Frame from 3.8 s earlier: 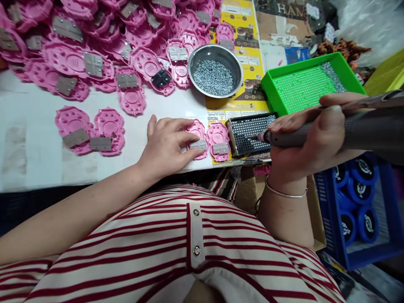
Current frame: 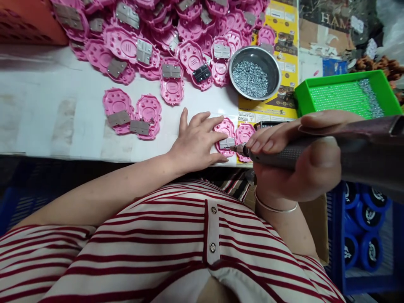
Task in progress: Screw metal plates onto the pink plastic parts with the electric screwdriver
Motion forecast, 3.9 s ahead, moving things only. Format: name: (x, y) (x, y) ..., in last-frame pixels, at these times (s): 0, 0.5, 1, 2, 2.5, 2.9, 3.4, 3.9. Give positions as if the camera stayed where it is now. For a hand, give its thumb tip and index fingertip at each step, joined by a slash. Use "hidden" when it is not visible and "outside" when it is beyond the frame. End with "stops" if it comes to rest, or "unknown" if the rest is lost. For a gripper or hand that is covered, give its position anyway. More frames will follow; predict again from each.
grey electric screwdriver: (338, 153) (351, 150) (364, 146) outside (378, 149) (333, 156) (316, 129) (311, 117)
left hand: (226, 156)/(227, 139) (227, 154)/(227, 140) (228, 156)/(227, 141) (228, 161)/(226, 140) (236, 159)/(238, 155) (230, 157)/(229, 138) (228, 154)/(226, 139) (227, 151)/(227, 138)

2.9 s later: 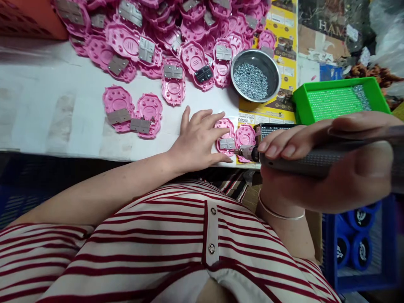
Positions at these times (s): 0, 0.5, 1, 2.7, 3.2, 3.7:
grey electric screwdriver: (335, 158) (317, 133) (313, 121) (340, 183) (355, 183) (375, 182)
pink plastic part with metal plate: (119, 109) (119, 109) (119, 109) (119, 109) (118, 100) (191, 134)
pink plastic part with metal plate: (148, 115) (148, 115) (148, 115) (148, 115) (152, 113) (210, 151)
left hand: (230, 157)/(229, 138) (228, 155)/(226, 140) (227, 151)/(227, 138) (193, 51)/(192, 20) (162, 139)/(164, 111) (206, 173)/(214, 148)

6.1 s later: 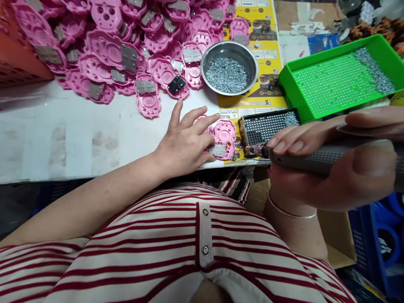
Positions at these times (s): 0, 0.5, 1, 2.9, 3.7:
grey electric screwdriver: hidden hidden (331, 145) (329, 97) (389, 132)
left hand: (215, 153)/(210, 146) (223, 149)/(216, 142) (228, 148)/(224, 144) (231, 149)/(227, 145) (228, 149)/(228, 145)

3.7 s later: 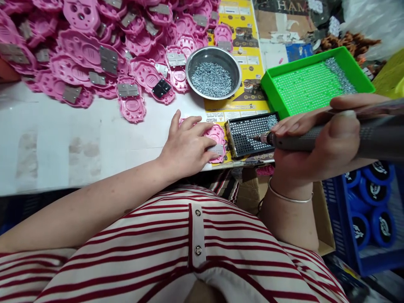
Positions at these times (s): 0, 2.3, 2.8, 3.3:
grey electric screwdriver: (344, 136) (302, 143) (316, 141) (331, 139)
right hand: (334, 110)/(331, 102) (267, 139)/(267, 113) unknown

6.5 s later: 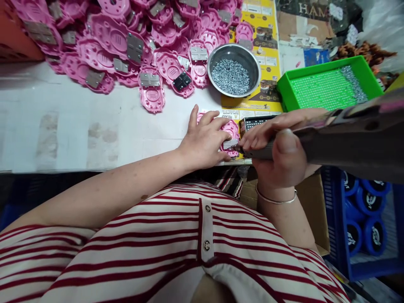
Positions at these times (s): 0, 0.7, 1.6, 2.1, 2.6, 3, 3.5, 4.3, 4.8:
grey electric screwdriver: hidden (363, 131) (338, 144) (332, 147) (327, 149) (323, 152) (322, 154) (352, 128) (342, 129)
pink plastic part with metal plate: (203, 125) (203, 125) hidden hidden hidden (203, 131) (205, 132) (211, 134) (211, 134)
left hand: (230, 153)/(228, 144) (228, 157)/(227, 142) (229, 154)/(226, 140) (228, 153)/(226, 141) (229, 152)/(228, 139) (208, 151)/(206, 129) (207, 137)/(205, 133) (213, 142)/(209, 140) (213, 142)/(211, 139)

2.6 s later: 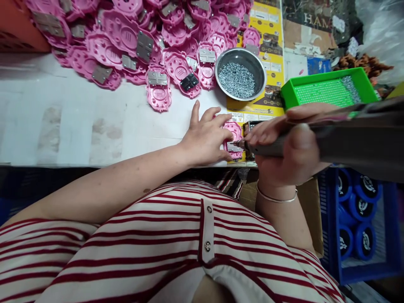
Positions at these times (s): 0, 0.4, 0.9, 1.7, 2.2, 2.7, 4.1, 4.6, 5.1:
grey electric screwdriver: (334, 157) (330, 159) (329, 161) (356, 138) (347, 138) hidden (315, 117) (307, 107) (300, 97)
pink plastic part with metal plate: hidden (208, 132) (210, 133) (215, 136) stops
left hand: (232, 154)/(231, 141) (211, 152)/(210, 130) (211, 139)/(209, 134) (217, 143)/(213, 141) (216, 144)/(214, 141) (217, 142)/(217, 139) (219, 142)/(216, 142) stops

